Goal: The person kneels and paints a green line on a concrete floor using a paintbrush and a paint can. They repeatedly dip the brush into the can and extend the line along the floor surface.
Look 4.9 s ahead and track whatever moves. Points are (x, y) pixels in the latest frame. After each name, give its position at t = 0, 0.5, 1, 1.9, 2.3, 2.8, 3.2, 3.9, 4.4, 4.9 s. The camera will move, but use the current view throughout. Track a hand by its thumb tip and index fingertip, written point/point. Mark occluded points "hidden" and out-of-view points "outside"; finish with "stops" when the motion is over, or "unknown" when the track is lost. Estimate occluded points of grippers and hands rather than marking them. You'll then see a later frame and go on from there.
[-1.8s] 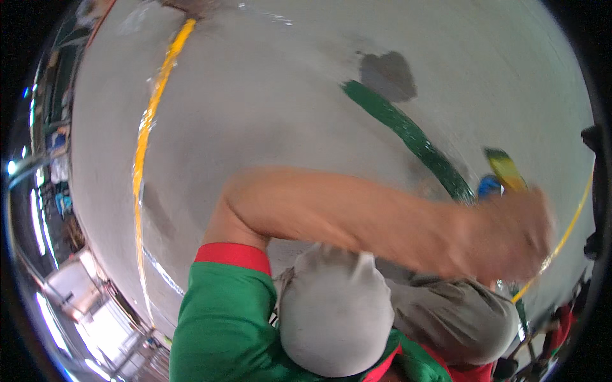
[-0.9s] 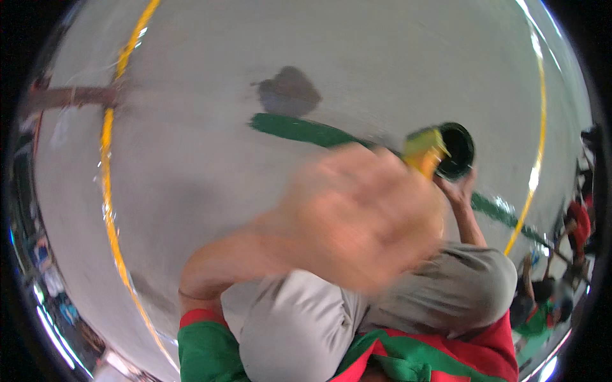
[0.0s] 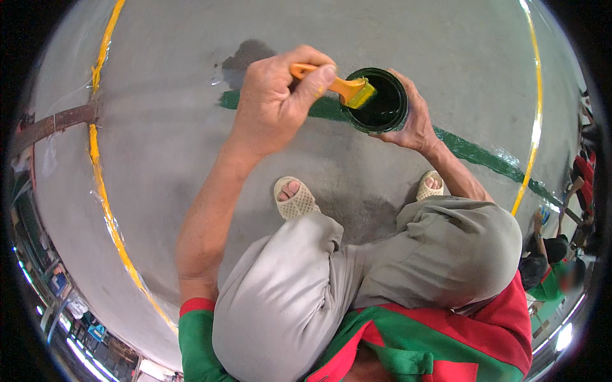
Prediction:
orange-handled paintbrush: (339, 85) (262, 90) (226, 103) (311, 108) (208, 104) (379, 118) (270, 106) (341, 109) (327, 107) (244, 101)
blue can of green paint: (375, 100) (383, 96) (399, 99) (423, 98) (424, 96) (435, 97) (428, 96) (437, 97) (432, 97) (430, 98)
left hand: (335, 70)/(330, 75) (223, 86)/(236, 85) (205, 100)/(210, 98) (308, 104)/(306, 103) (215, 104)/(209, 103) (382, 134)/(377, 129) (266, 101)/(265, 103) (340, 107)/(336, 106) (327, 101)/(324, 100) (250, 109)/(246, 106)
right hand: (373, 129)/(385, 73) (377, 122)/(393, 72) (387, 126)/(408, 80) (411, 122)/(432, 88) (410, 120)/(433, 87) (420, 121)/(443, 91) (415, 119)/(438, 87) (421, 120)/(446, 90) (415, 121)/(441, 87) (414, 122)/(438, 88)

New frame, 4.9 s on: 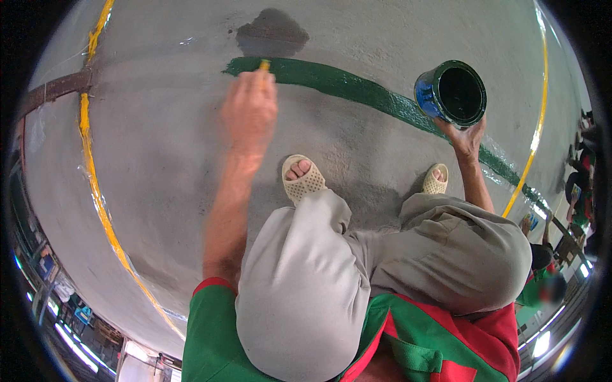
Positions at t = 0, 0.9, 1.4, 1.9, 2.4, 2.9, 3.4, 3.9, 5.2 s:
orange-handled paintbrush: (264, 70) (214, 71) (328, 88) (190, 72) (370, 63) (267, 46) (181, 54) (211, 66) (193, 69)
blue can of green paint: (451, 95) (458, 96) (469, 96) (400, 79) (336, 60) (308, 55) (285, 45) (338, 53) (365, 57)
left hand: (270, 79)/(265, 76) (217, 74)/(213, 72) (318, 88)/(316, 83) (178, 76)/(174, 73) (379, 72)/(369, 59) (260, 38)/(261, 35) (140, 64)/(156, 58) (192, 62)/(201, 64) (186, 65)/(188, 67)
right hand: (434, 115)/(459, 86) (439, 117)/(470, 88) (445, 122)/(486, 87) (392, 109)/(417, 55) (345, 94)/(340, 27) (315, 85)/(316, 25) (288, 76)/(289, 19) (326, 85)/(349, 34) (350, 85)/(376, 46)

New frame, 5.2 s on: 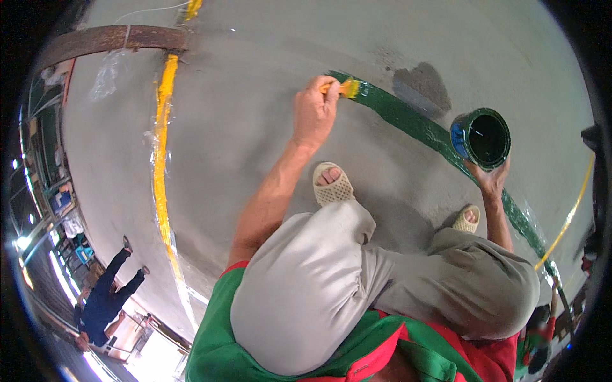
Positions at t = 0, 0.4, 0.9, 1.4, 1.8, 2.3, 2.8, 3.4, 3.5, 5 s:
orange-handled paintbrush: (341, 89) (334, 78) (353, 89) (394, 108) (345, 90) (385, 104) (291, 73) (399, 70) (411, 85) (312, 57)
blue can of green paint: (481, 138) (478, 136) (477, 138) (480, 136) (480, 137) (479, 137) (456, 134) (440, 130) (439, 130) (361, 68)
left hand: (337, 83)/(334, 84) (347, 95)/(342, 89) (347, 85)/(343, 85) (402, 129)/(400, 124) (339, 87)/(335, 86) (388, 125)/(387, 119) (282, 73)/(277, 70) (328, 28)/(357, 23) (349, 45)/(374, 38) (262, 38)/(278, 43)
right hand: (464, 158)/(490, 130) (463, 158)/(488, 129) (461, 158)/(489, 128) (462, 156)/(490, 127) (462, 156)/(490, 128) (462, 157)/(490, 127) (440, 161)/(476, 118) (421, 160)/(465, 111) (420, 157)/(464, 109) (368, 101)/(373, 38)

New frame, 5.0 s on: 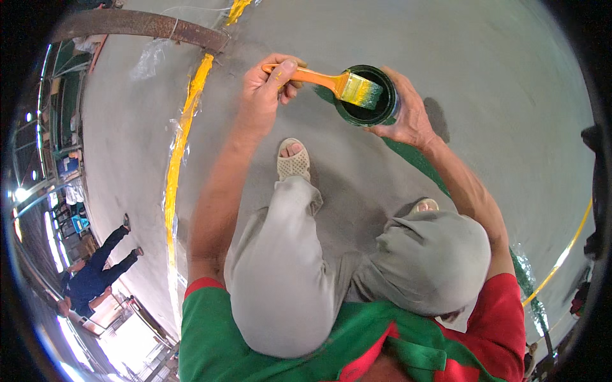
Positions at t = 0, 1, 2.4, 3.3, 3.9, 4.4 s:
orange-handled paintbrush: (327, 82) (288, 73) (295, 75) (271, 63) (316, 89) (297, 51)
blue can of green paint: (368, 95) (417, 100) (428, 101) (426, 105) (419, 104) (396, 107)
left hand: (291, 61)/(302, 66) (275, 62)/(279, 67) (301, 89)/(299, 85) (275, 71)/(272, 67) (309, 86)/(310, 86) (281, 51)/(285, 47)
right hand: (371, 124)/(382, 70) (400, 124)/(428, 91) (409, 122)/(441, 93) (407, 127)/(437, 95) (402, 128)/(431, 94) (386, 132)/(410, 87)

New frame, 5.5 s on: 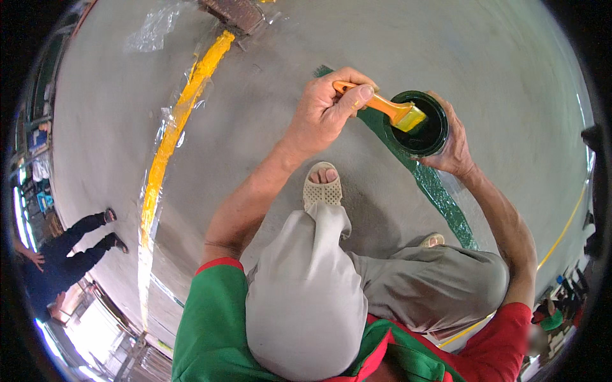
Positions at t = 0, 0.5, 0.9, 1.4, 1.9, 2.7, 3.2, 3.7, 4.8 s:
orange-handled paintbrush: (384, 105) (307, 66) (286, 62) (273, 49) (287, 53) (275, 36) (284, 46) (321, 70) (379, 124)
blue can of green paint: (417, 124) (376, 94) (397, 90) (419, 107) (428, 119) (427, 119) (425, 119) (425, 117) (434, 115)
left hand: (371, 91)/(374, 94) (268, 57)/(281, 60) (262, 51)/(270, 56) (263, 42)/(262, 42) (296, 69)/(293, 62) (278, 47)/(274, 41) (284, 54)/(281, 48) (327, 87)/(324, 81) (375, 134)/(372, 128)
right hand: (412, 154)/(426, 94) (377, 123)/(382, 66) (386, 119)/(405, 69) (401, 133)/(430, 92) (409, 143)/(440, 107) (407, 145)/(440, 104) (405, 145)/(438, 104) (405, 142)/(438, 103) (413, 138)/(445, 105)

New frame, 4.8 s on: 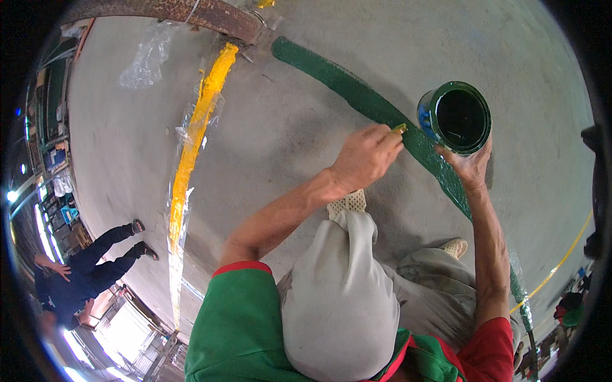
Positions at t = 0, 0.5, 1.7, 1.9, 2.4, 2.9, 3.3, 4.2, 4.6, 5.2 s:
orange-handled paintbrush: (398, 131) (282, 45) (302, 59) (374, 107) (315, 71) (396, 119) (398, 143) (341, 115) (294, 69) (411, 102)
blue can of green paint: (455, 117) (461, 119) (463, 116) (464, 115) (471, 120) (486, 119) (468, 103) outside (428, 38) (414, 99)
left hand: (394, 142)/(391, 136) (290, 56)/(285, 52) (311, 74)/(307, 68) (375, 132)/(377, 124) (307, 66)/(301, 66) (398, 146)/(401, 139) (388, 145)/(388, 136) (334, 107)/(337, 103) (240, 70)/(254, 65) (423, 93)/(422, 82)
right hand: (434, 145)/(466, 106) (439, 144)/(473, 107) (442, 143)/(476, 105) (444, 141)/(478, 104) (450, 144)/(483, 109) (462, 143)/(497, 111) (445, 135)/(488, 95) outside (407, 78)/(457, 17) (400, 130)/(438, 73)

